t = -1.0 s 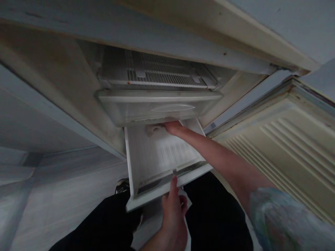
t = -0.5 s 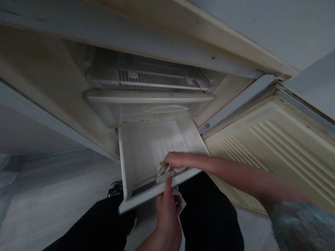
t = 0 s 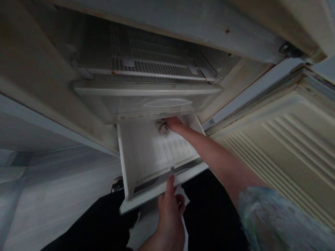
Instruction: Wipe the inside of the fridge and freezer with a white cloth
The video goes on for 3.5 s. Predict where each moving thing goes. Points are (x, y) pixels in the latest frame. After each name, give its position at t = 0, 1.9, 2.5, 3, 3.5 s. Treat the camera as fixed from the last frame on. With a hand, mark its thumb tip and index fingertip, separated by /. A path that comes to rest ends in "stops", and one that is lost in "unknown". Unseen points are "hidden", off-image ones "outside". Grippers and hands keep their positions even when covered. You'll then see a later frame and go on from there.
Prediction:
white cloth: (162, 126) (200, 152) (166, 131) (149, 133) (126, 137)
left hand: (173, 175)/(175, 183) (171, 175)/(174, 182) (172, 173)/(176, 183) (169, 168)/(178, 187) (169, 168)/(176, 184)
right hand: (164, 123)/(162, 124) (191, 144)/(191, 146) (169, 115)/(169, 115) (155, 111)/(152, 115) (129, 134)/(125, 135)

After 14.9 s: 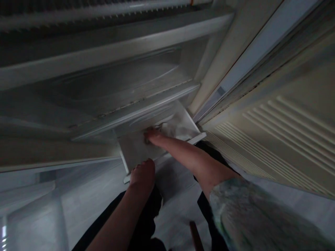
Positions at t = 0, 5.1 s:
white cloth: (161, 130) (204, 178)
right hand: (149, 138)/(147, 137) (226, 183)/(218, 169)

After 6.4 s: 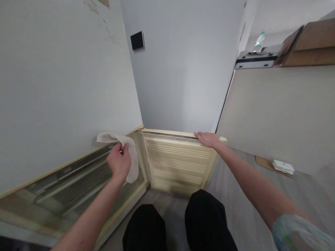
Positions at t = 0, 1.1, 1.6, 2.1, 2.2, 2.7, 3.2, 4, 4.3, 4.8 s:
white cloth: (126, 150) (143, 146) (139, 147) (147, 135) (148, 133) (178, 142) (204, 150) (217, 159) (217, 161) (214, 162)
cream ribbed freezer door: (178, 162) (178, 162) (180, 163) (178, 165) (178, 165) (177, 166) (172, 163) stops
left hand: (126, 144)/(127, 147) (140, 132)/(138, 131) (121, 139)/(127, 136) unknown
right hand: (195, 134)/(199, 138) (195, 134)/(199, 138) (195, 135)/(199, 139) (195, 136)/(200, 141) (195, 137)/(199, 141) (196, 138)/(194, 140) (200, 141)/(199, 146) (200, 143)/(198, 147) stops

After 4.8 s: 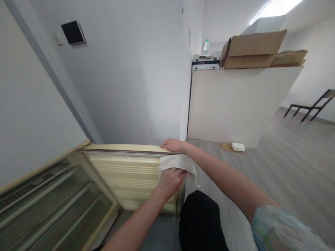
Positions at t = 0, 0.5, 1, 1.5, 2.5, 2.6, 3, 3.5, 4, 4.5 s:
white cloth: (177, 164) (167, 165) (115, 161) (126, 165) (81, 165) (88, 167) (115, 175) (147, 178) (149, 183) (142, 181)
cream ribbed freezer door: (136, 178) (139, 180) (145, 179) (146, 179) (143, 178) (143, 178) (143, 177) (141, 177) stops
left hand: (184, 174)/(187, 172) (173, 170)/(176, 165) (123, 162)/(125, 162) (126, 166)/(129, 164) (94, 169)/(98, 171) unknown

